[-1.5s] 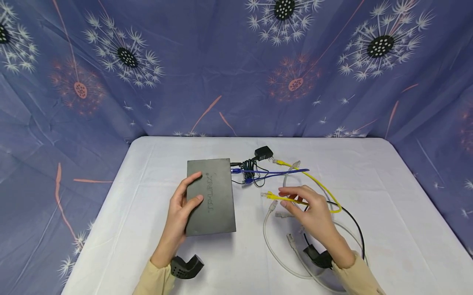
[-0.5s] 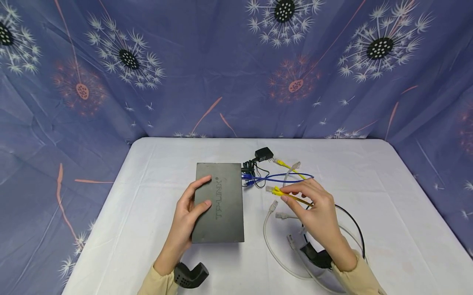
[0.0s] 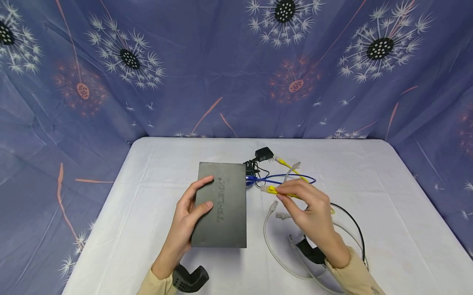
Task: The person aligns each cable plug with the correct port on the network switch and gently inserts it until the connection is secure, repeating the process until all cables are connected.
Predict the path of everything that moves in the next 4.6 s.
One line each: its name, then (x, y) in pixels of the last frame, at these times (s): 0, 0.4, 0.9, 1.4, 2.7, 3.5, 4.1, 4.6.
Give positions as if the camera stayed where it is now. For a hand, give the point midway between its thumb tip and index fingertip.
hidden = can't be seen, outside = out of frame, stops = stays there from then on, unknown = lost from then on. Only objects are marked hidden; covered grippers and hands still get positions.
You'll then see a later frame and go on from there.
dark gray TP-Link network switch: (220, 204) (223, 205) (224, 207) (223, 208) (228, 210) (231, 210) (231, 205) (230, 204)
yellow ethernet cable: (303, 179) (326, 205) stops
left hand: (217, 190) (220, 190) (220, 191) (219, 191) (226, 197) (230, 197) (228, 193) (228, 193)
right hand: (281, 195) (276, 193) (274, 193) (273, 195) (272, 193) (274, 192) (275, 189) (275, 188)

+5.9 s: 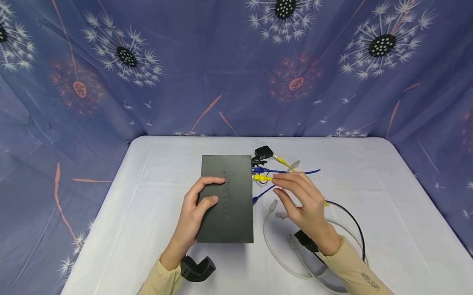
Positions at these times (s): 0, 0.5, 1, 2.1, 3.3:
dark gray TP-Link network switch: (225, 198) (218, 193) stops
yellow ethernet cable: (326, 204) (315, 202) stops
left hand: (224, 189) (216, 183) (213, 183) (210, 185) (213, 187)
right hand: (278, 186) (296, 184) (316, 190) (319, 224) (312, 231)

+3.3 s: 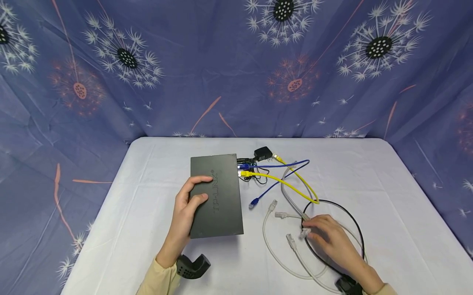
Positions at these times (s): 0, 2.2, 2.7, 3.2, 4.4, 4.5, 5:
thin off-white ethernet cable: (328, 289) hidden hidden (354, 226) (359, 203) (357, 202) (352, 200)

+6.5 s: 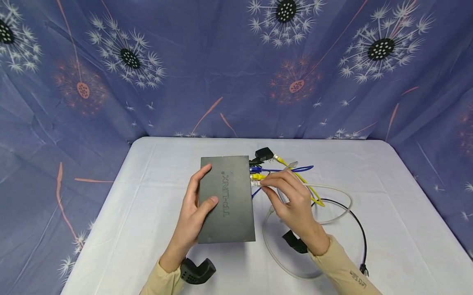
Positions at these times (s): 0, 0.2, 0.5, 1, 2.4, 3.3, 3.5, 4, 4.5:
dark gray TP-Link network switch: (226, 198) (227, 200) (227, 201) (226, 201) (228, 198) (218, 192) (216, 191) (212, 190) (212, 190)
thin off-white ethernet cable: (351, 200) (350, 199) (351, 200) (351, 200) (353, 203) (323, 183) stops
left hand: (218, 181) (219, 182) (219, 183) (219, 183) (220, 181) (209, 178) (207, 177) (202, 176) (203, 176)
right hand: (265, 186) (265, 186) (265, 187) (266, 188) (266, 185) (292, 188) (298, 189) (301, 200) (296, 207)

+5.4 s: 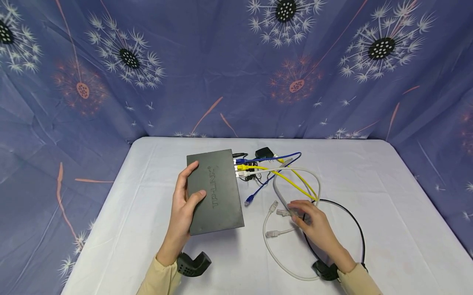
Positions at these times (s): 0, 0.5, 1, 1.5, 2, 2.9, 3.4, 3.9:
short thick gray ethernet cable: (276, 189) (276, 190) (273, 191) (272, 192) (275, 195) (267, 199) (272, 199) (275, 208)
right hand: (295, 213) (294, 215) (293, 218) (293, 216) (295, 218) (295, 210) (302, 202) (301, 196)

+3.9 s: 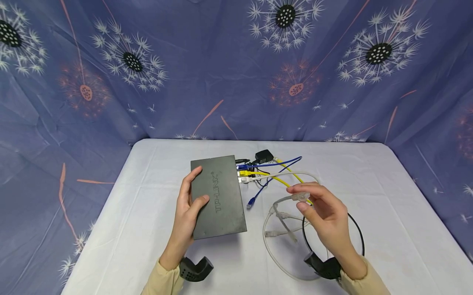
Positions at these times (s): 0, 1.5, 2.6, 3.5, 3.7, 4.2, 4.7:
dark gray TP-Link network switch: (217, 197) (221, 199) (224, 201) stops
short thick gray ethernet cable: (275, 205) (328, 197) (330, 196) (332, 192) (333, 192) (327, 190) (328, 192)
left hand: (208, 182) (212, 184) (216, 184) stops
right hand: (300, 197) (278, 194) (266, 194) stops

